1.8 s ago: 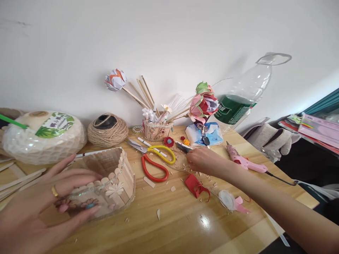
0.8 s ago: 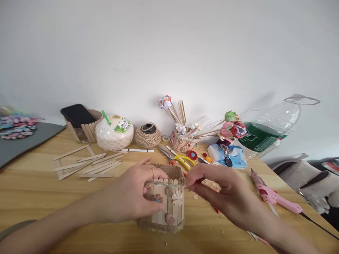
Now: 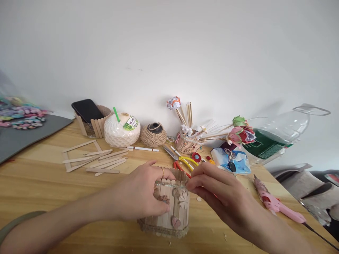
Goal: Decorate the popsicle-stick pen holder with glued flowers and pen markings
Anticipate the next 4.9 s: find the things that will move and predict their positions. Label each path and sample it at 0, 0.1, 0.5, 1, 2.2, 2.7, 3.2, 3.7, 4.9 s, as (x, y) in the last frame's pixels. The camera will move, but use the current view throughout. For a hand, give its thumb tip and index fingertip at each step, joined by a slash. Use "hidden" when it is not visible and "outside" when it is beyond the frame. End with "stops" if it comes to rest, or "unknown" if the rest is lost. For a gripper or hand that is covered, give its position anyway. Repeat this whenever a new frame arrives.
left hand: (165, 204)/(177, 192) (165, 204)/(176, 194) (166, 207)/(179, 197) (167, 207)/(181, 195) (165, 208)/(178, 200) (167, 209)/(179, 198) (166, 205)/(178, 198) (165, 204)/(176, 196) (167, 205)/(176, 191)
right hand: (196, 187)/(189, 193) (196, 187)/(190, 195) (197, 186)/(184, 194) (197, 187)/(187, 193) (201, 185)/(190, 193) (199, 189)/(189, 197) (201, 189)/(194, 200) (200, 185)/(195, 196) (200, 187)/(191, 199)

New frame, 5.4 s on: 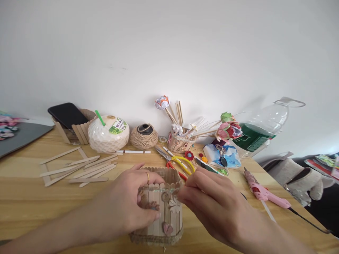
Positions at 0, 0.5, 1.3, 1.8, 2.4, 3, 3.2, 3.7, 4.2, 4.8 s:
popsicle-stick pen holder: (158, 207) (157, 209) (156, 208) (157, 202) (158, 196) (147, 195) (146, 193) stops
left hand: (156, 210)/(165, 196) (154, 209)/(166, 194) (154, 210)/(170, 197) (156, 203)/(161, 191) (154, 200)/(160, 187) (156, 178)/(158, 177) (153, 174)/(149, 182) (152, 173)/(143, 182) (150, 176)/(142, 181) (144, 187)/(147, 183)
right hand: (189, 189)/(183, 205) (187, 188)/(182, 202) (181, 190)/(186, 208) (190, 196)/(188, 207) (200, 174)/(194, 169) (156, 230)/(159, 157) (152, 228)/(156, 154) (151, 225)/(154, 155) (148, 226)/(152, 156) (147, 224)/(152, 155)

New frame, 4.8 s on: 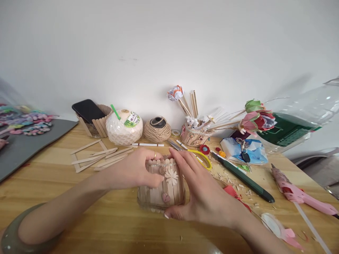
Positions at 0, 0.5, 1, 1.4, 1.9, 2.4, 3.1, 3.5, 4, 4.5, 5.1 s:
popsicle-stick pen holder: (160, 185) (160, 182) (160, 186) (160, 175) (160, 165) (160, 165) (165, 179) (166, 180) (167, 177) (166, 177) (162, 176)
left hand: (161, 180)/(163, 177) (156, 148)/(166, 153) (170, 180)/(171, 176) (170, 184)/(168, 187) (170, 187)/(169, 193) (172, 184)/(171, 192) (174, 174)/(173, 177) (171, 164)/(171, 175) (166, 166)/(170, 168) (164, 164)/(168, 167) (164, 153)/(169, 153)
right hand: (165, 215)/(167, 149) (166, 209)/(169, 148) (163, 218)/(167, 151) (165, 203)/(169, 159) (167, 192)/(172, 163) (170, 190)/(171, 163) (168, 208)/(168, 153) (175, 189)/(169, 153) (201, 152)/(192, 150) (203, 157)/(197, 161) (213, 143)/(209, 151)

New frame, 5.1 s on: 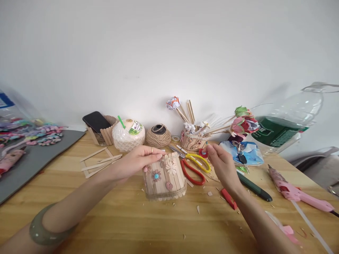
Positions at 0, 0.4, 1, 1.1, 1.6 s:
popsicle-stick pen holder: (164, 176) (164, 181) (159, 172) (156, 162) (163, 160)
left hand: (165, 156)/(170, 156) (162, 146)/(173, 158) (159, 153)/(162, 151) (153, 145)/(156, 143) (164, 162)/(162, 154)
right hand: (207, 146)/(205, 154) (175, 167)/(178, 167) (186, 168)/(190, 173) (202, 175)/(206, 179) (260, 175)/(260, 175)

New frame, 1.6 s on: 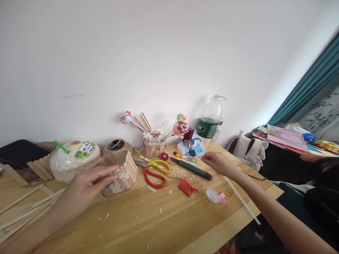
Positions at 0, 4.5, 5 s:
popsicle-stick pen holder: (118, 174) (114, 186) (114, 186)
left hand: (116, 176)/(118, 168) outside outside

